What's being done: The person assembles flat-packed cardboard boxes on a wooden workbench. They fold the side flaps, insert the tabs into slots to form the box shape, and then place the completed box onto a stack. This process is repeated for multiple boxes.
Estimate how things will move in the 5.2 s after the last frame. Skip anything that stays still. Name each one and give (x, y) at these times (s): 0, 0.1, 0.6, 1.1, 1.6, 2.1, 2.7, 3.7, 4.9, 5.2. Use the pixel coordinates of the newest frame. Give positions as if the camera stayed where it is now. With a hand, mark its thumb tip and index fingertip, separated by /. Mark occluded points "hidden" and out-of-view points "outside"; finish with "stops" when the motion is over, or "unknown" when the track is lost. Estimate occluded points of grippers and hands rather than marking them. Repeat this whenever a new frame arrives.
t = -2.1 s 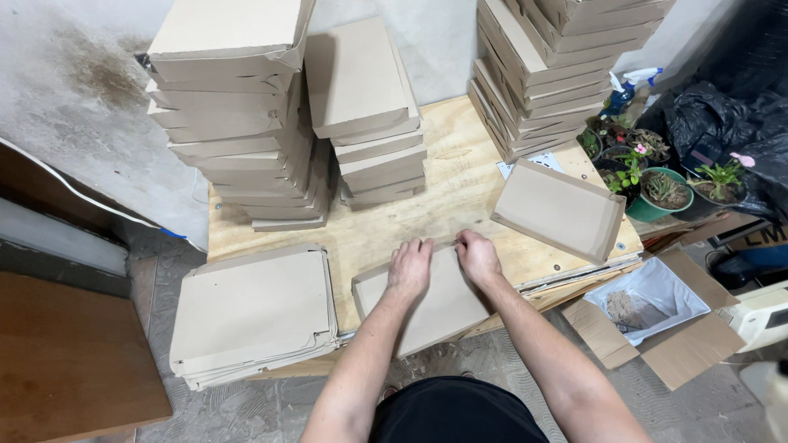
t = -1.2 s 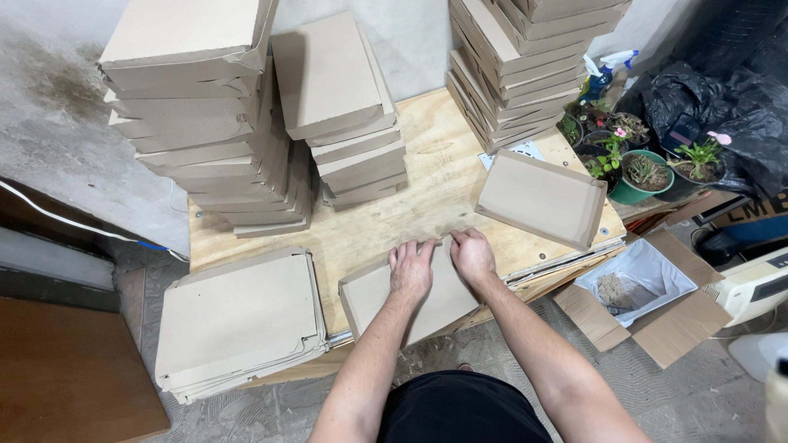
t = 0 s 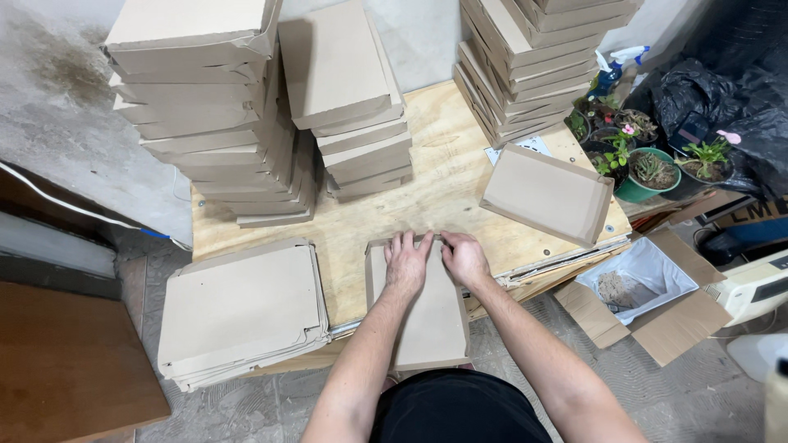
shallow brown cardboard tray: (417, 302) (417, 301) (418, 301) (411, 261) (417, 226) (408, 239) (408, 255) (413, 251) (247, 301) (251, 298)
left hand: (421, 254)/(431, 235) (422, 254)/(433, 236) (418, 251)/(430, 234) (357, 219)/(357, 222) (343, 209)/(345, 203) (362, 261)/(350, 241) (363, 280)/(353, 258) (362, 278)/(347, 258) (180, 328)/(174, 318) (196, 326)/(183, 317)
right hand: (442, 246)/(439, 232) (440, 245)/(438, 230) (451, 247)/(453, 229) (464, 253)/(464, 247) (495, 201)/(488, 191) (488, 235)/(475, 228) (460, 259)/(459, 239) (463, 249)/(468, 229) (304, 302)/(305, 274) (305, 302)/(315, 279)

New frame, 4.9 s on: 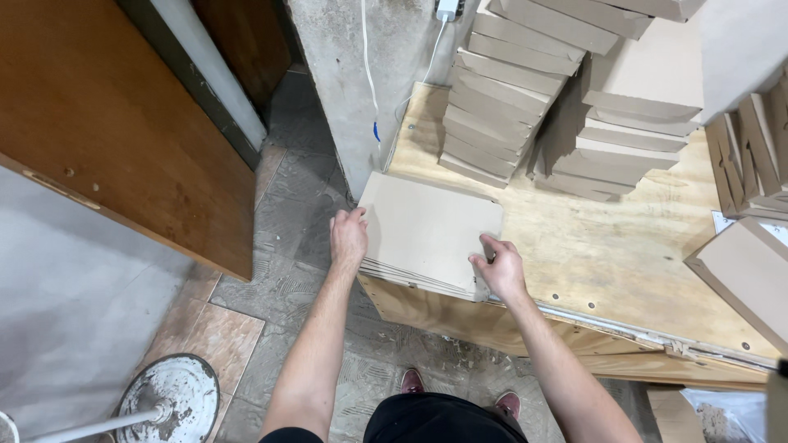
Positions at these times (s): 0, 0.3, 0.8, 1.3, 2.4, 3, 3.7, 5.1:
shallow brown cardboard tray: (751, 281) (751, 281) (751, 281) (751, 281) (656, 269) (589, 273) (555, 316) (555, 321)
left hand: (365, 222)/(363, 212) (372, 228)/(364, 215) (399, 233)/(398, 224) (555, 274)/(558, 250) (563, 262)/(553, 252) (560, 249)/(541, 234) (563, 265)/(556, 252) (548, 264)/(549, 248)
right hand: (473, 259)/(483, 236) (475, 260)/(489, 245) (473, 263)/(482, 246) (592, 272)/(591, 266) (621, 290)/(613, 280) (660, 253)/(662, 233) (581, 262)/(573, 249) (569, 259)/(564, 248)

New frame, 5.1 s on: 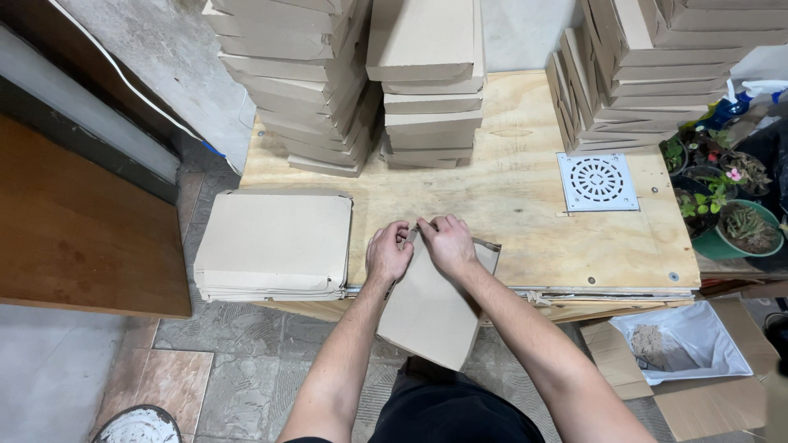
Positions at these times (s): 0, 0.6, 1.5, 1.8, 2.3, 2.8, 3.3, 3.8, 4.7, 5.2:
shallow brown cardboard tray: (437, 295) (437, 294) (437, 294) (437, 295) (448, 269) (475, 293) (466, 294) (466, 297) (463, 297) (468, 255)
right hand: (426, 234)/(420, 223) (425, 239)/(418, 221) (420, 226)/(421, 223) (421, 221)/(423, 221) (474, 213)/(484, 193) (450, 224)/(444, 220) (424, 230)/(425, 228) (417, 237)/(423, 233) (424, 228)/(426, 229) (488, 211)/(492, 199)

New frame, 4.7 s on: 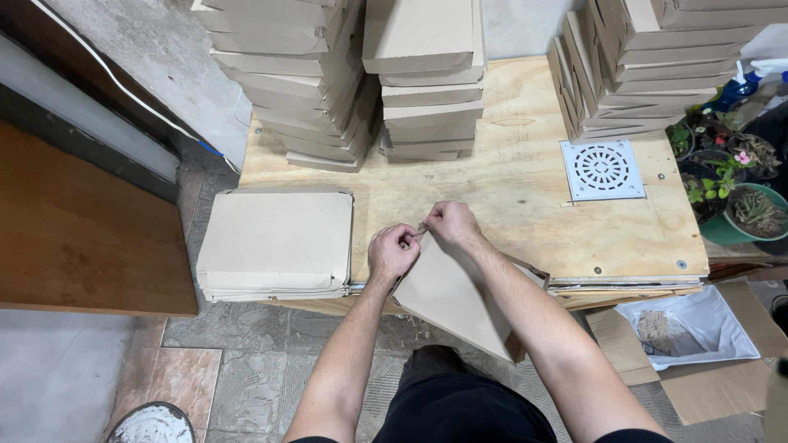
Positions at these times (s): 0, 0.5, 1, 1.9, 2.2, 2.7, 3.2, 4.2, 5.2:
shallow brown cardboard tray: (465, 290) (471, 248) (487, 265) (442, 300) (445, 300) (448, 292) (462, 259) (473, 193) (456, 207)
left hand: (415, 241)/(415, 235) (405, 237)/(396, 223) (394, 221)/(397, 222) (422, 238)/(422, 227) (420, 237)/(423, 228) (411, 237)/(412, 228) (407, 238)/(397, 221) (399, 162)/(417, 164) (412, 219)/(381, 187)
right hand: (425, 221)/(427, 222) (490, 202)/(494, 190) (524, 198)/(513, 191) (427, 219)/(427, 218) (426, 220)/(429, 222) (434, 208)/(437, 211) (484, 206)/(495, 192) (476, 227)/(463, 222) (513, 209)/(526, 183)

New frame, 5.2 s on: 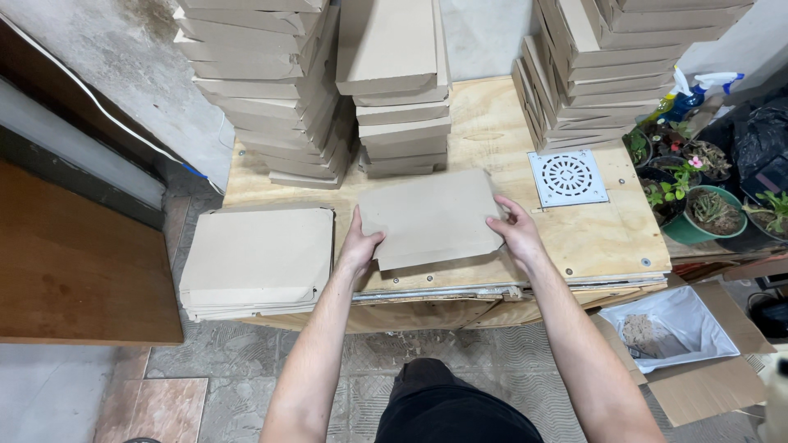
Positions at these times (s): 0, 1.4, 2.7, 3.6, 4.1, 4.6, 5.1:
shallow brown cardboard tray: (431, 219) (432, 238) (430, 239) (338, 220) (231, 254) (226, 262) (208, 261)
left hand: (389, 232)/(359, 204) (408, 238)/(392, 222) (438, 252)/(416, 224) (324, 220)/(311, 187) (223, 245)/(209, 221) (229, 253)/(217, 234) (256, 279)/(255, 238)
right hand: (484, 219)/(496, 194) (468, 242)/(478, 220) (473, 241)/(490, 226) (447, 211)/(456, 195) (322, 238)/(341, 230) (312, 258)/(338, 239) (257, 277)/(276, 238)

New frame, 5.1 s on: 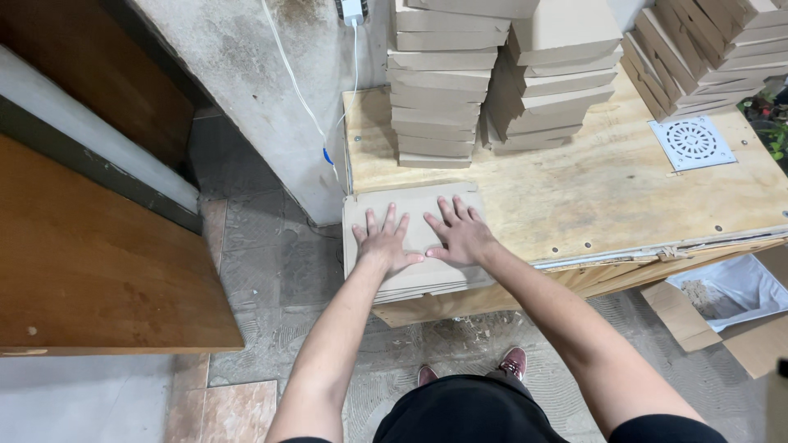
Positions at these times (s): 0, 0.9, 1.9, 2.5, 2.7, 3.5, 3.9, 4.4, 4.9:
shallow brown cardboard tray: (415, 234) (426, 239) (498, 224) stops
brown cardboard box lid: outside outside outside outside outside (682, 86) (634, 165) (638, 162) (637, 135)
left hand: (425, 256)/(406, 217) (425, 268)/(417, 209) (545, 75)/(543, 74) (550, 36)/(550, 36) (546, 41)/(548, 42) (631, 128)/(607, 84) (587, 196)/(569, 171) (590, 191)/(586, 177) (605, 175)/(595, 160)
right hand: (423, 254)/(427, 217) (441, 281)/(434, 239) (586, 51)/(573, 49) outside outside (719, 159)/(726, 138) (691, 215)/(672, 210) (676, 211)/(659, 213) (676, 219)/(670, 215)

